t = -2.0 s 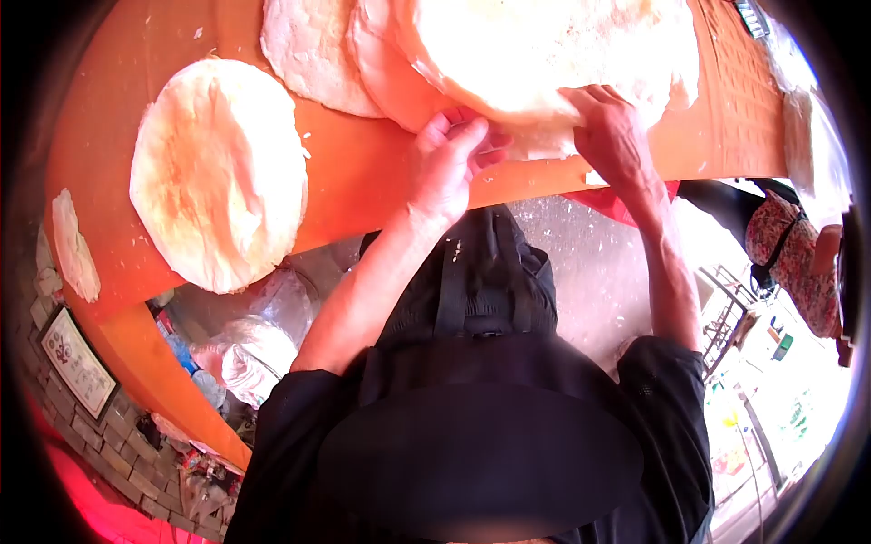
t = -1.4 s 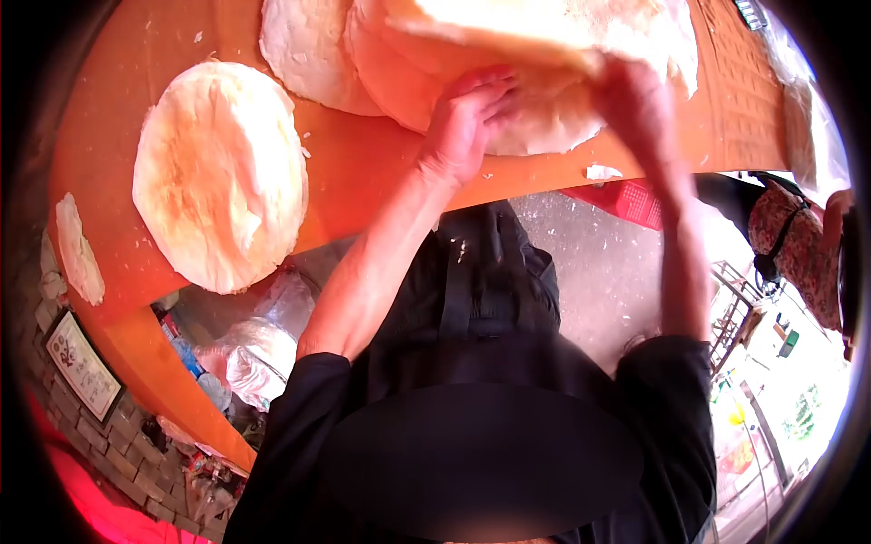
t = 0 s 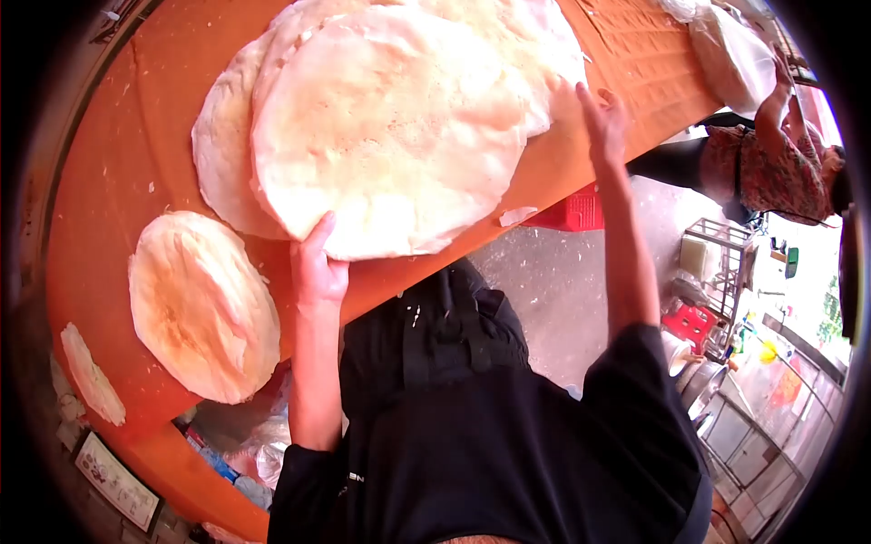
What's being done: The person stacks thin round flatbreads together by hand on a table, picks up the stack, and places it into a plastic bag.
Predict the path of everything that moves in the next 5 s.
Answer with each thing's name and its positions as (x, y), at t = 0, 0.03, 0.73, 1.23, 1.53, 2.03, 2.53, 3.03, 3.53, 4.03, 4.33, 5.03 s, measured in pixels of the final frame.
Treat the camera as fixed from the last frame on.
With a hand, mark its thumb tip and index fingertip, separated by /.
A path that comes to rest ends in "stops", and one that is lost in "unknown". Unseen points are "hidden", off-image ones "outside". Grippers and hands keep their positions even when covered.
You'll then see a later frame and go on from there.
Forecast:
thin round flatbread stack: (391, 133) (390, 133) (378, 144) (367, 159) (370, 158) (361, 184) (233, 258) (198, 326) (203, 320) (204, 312) (201, 301) (201, 301)
thin round flatbread stack: hidden hidden hidden hidden hidden hidden hidden (314, 158) (314, 158) (314, 158) (314, 158) (332, 76)
left hand: (333, 216)/(323, 190) (332, 217)/(323, 193) (316, 226)/(308, 206) (260, 244)/(292, 208) (309, 226)/(306, 208) (294, 261)/(282, 235) (156, 333)/(156, 327) (202, 398)/(194, 390) (190, 383)/(184, 376) (192, 379)/(189, 373) (184, 404)/(180, 398) (307, 241)/(318, 227)

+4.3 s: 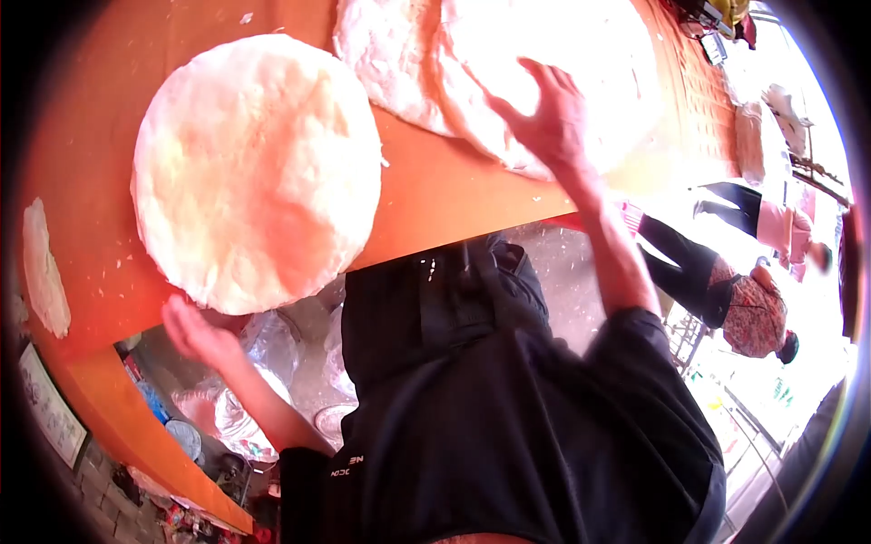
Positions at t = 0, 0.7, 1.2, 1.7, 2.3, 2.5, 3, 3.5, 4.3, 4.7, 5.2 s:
thin round flatbread stack: (544, 68) (619, 33) (592, 56) (608, 77) (567, 76) (585, 63) (564, 77) (567, 90) (585, 62) (613, 69) (569, 76)
left hand: (175, 307)/(168, 299) (512, 131)/(505, 126) (539, 115)/(531, 103) (502, 116)/(497, 101) (470, 105)/(496, 99) (477, 125)/(479, 124) (488, 147)/(483, 147) (505, 142)/(507, 145) (547, 115)/(545, 108) (547, 98)/(534, 89) (476, 153)/(460, 145)
right hand: (491, 105)/(512, 67) (666, 50)/(661, 45) (645, 44)/(638, 40) (725, 45)/(719, 37) (554, 141)/(550, 126) (644, 65)/(631, 54) (592, 131)/(583, 128) (576, 154)/(571, 135) (653, 100)/(634, 77) (728, 19)/(732, 29) (585, 131)/(584, 131)

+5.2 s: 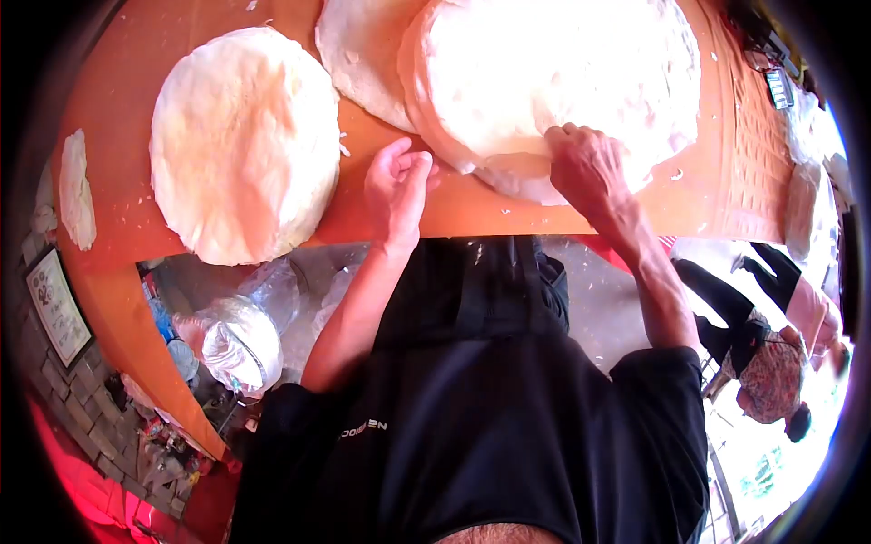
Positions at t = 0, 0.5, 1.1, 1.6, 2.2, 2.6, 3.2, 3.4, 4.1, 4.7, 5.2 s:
thin round flatbread stack: (551, 75) (540, 90) (522, 122) (444, 47) (235, 165) (242, 153) stops
thin round flatbread stack: (362, 54) (362, 54) (362, 54) (362, 54) (362, 54) (362, 54) (444, 23) outside (499, 26) (554, 44) (569, 11)
left hand: (429, 154)/(422, 142) (437, 131)/(457, 135) (467, 189)/(463, 163) (234, 168)/(243, 109) (184, 257)/(185, 253) (184, 235)/(184, 227) (382, 203)/(377, 176) (430, 206)/(427, 185) (458, 176)/(465, 174) (470, 79)/(509, 61) (451, 48)/(515, 41)
right hand: (569, 144)/(569, 145) (529, 197)/(523, 159) (634, 174)/(625, 164) unknown

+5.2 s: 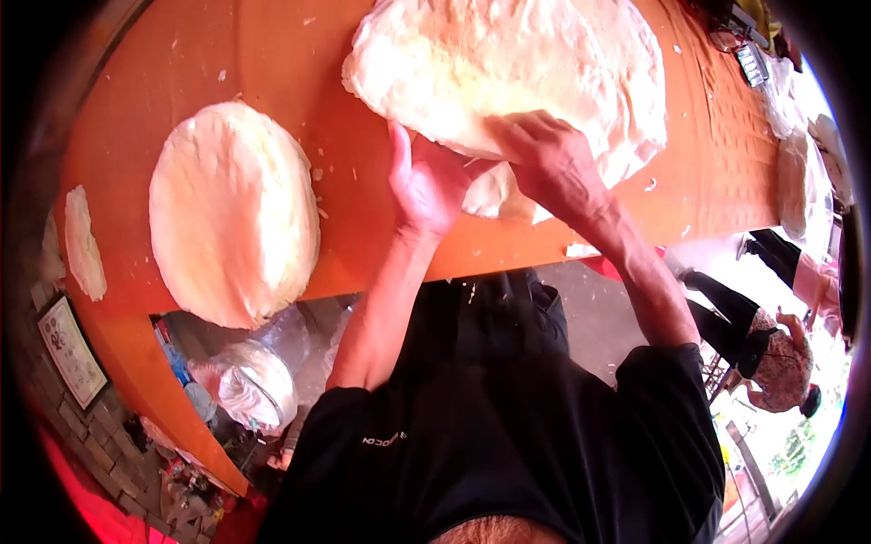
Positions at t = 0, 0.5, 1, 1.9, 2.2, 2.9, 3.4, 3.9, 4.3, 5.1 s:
thin round flatbread stack: (476, 68) (609, 10) (571, 63) (572, 62) (579, 66) (593, 66) (543, 112) (528, 115) (507, 115) (511, 116)
left hand: (386, 122)/(452, 94) (500, 114)/(509, 113) (511, 122)/(515, 119) (524, 100)/(534, 96) (521, 129)/(524, 127) (555, 97)/(560, 93) (477, 153)/(482, 145) (451, 169)/(471, 160) (430, 150)/(462, 149) (442, 190)/(444, 193)
right hand: (510, 144)/(498, 124) (670, 34)/(664, 29) (596, 114)/(583, 99) (582, 113)/(572, 88) (655, 69)/(649, 68) (708, 35)/(707, 29) (754, 59)/(752, 56) (538, 181)/(535, 177) (508, 186)/(515, 167) (537, 176)/(521, 157)

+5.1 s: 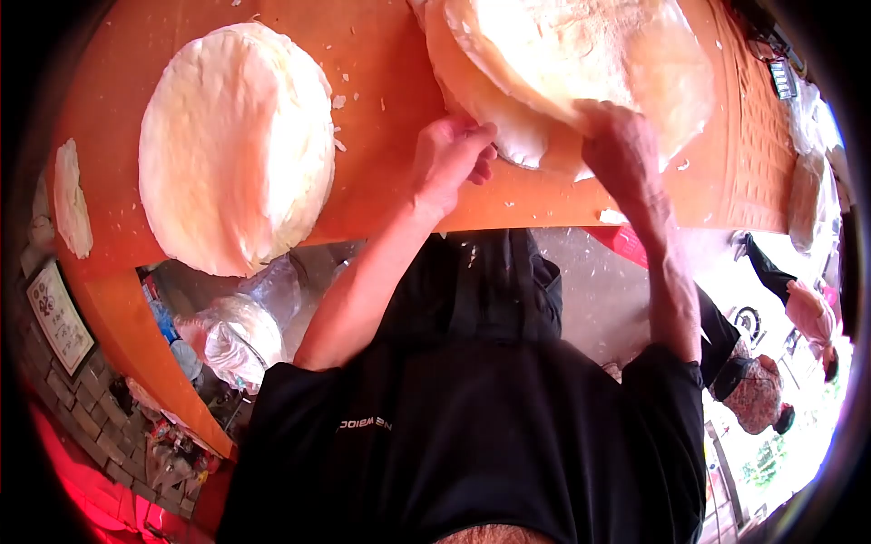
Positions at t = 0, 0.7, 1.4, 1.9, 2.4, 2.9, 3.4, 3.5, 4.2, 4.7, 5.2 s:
thin round flatbread stack: (578, 61) (581, 37) (805, 100) (575, 51) (574, 55) (585, 57) (589, 49) (592, 48) (553, 86) (422, 13) (223, 177)
left hand: (489, 128)/(489, 132) (500, 110)/(518, 102) (541, 79)/(545, 78) (447, 102)/(449, 95) (453, 78)/(467, 72) (506, 89)/(506, 66) (447, 44)/(497, 41) (453, 46)/(497, 45) (491, 145)/(484, 122) (215, 144)/(229, 112) (186, 263)/(185, 255)
right hand: (591, 130)/(575, 108) (632, 107)/(622, 98) unknown

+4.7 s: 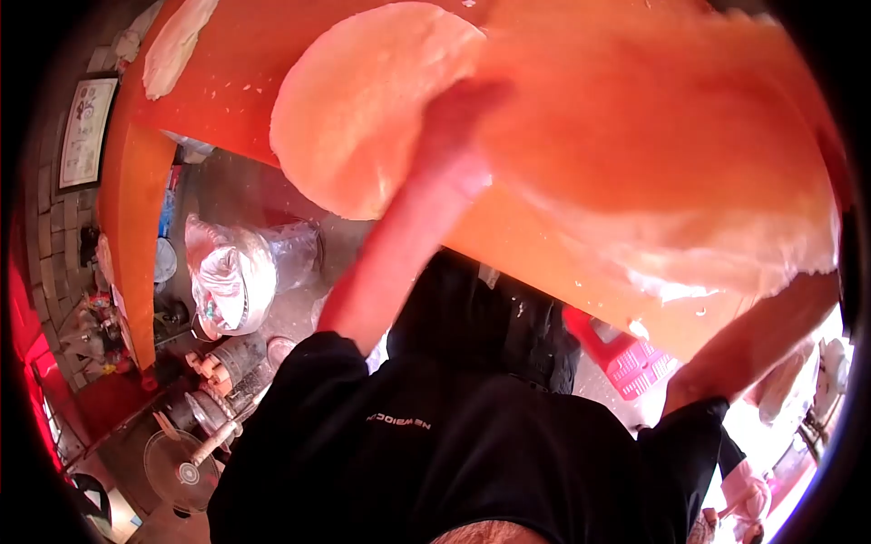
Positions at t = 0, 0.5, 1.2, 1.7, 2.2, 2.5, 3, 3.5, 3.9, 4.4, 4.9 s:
thin round flatbread stack: (653, 143) (385, 124) (395, 110) (406, 106) stops
thin round flatbread: hidden (669, 196) (669, 196) (677, 205) (714, 217) (686, 171) (695, 182) (711, 168) (709, 151) (679, 136) (691, 126)
left hand: (491, 103)/(500, 91) (282, 166)/(282, 159) (279, 142)/(296, 135) (279, 211)/(293, 207) (545, 258)/(545, 263) (594, 217)/(597, 229) (607, 190)/(612, 195) (628, 167)/(629, 177) (628, 159)/(625, 161) (623, 149)/(634, 161) (649, 166)/(654, 179)
right hand: (779, 183)/(778, 153) (475, 123)/(505, 101) (483, 75)/(497, 71) (695, 209)/(712, 215) (763, 210)/(762, 210) (768, 197)/(762, 196) (741, 223)/(738, 229) (735, 221)/(731, 221) (699, 194)/(694, 191) (649, 165)/(652, 164) (695, 164)/(691, 162)

